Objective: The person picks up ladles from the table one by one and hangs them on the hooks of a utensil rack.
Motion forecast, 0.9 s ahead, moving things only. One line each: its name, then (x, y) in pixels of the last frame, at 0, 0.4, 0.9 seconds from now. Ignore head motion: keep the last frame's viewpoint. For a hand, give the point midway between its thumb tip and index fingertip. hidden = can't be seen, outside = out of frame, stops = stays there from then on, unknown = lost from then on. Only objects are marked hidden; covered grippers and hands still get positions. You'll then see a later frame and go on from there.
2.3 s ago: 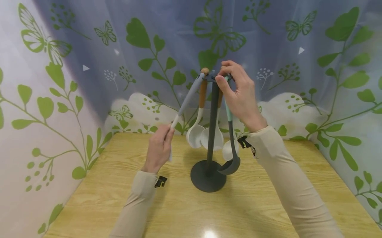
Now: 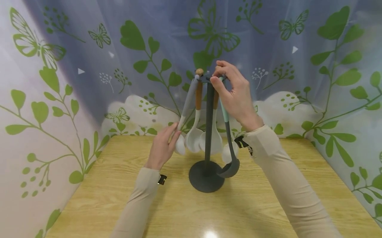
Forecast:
left hand: (180, 127) (175, 129) (171, 133)

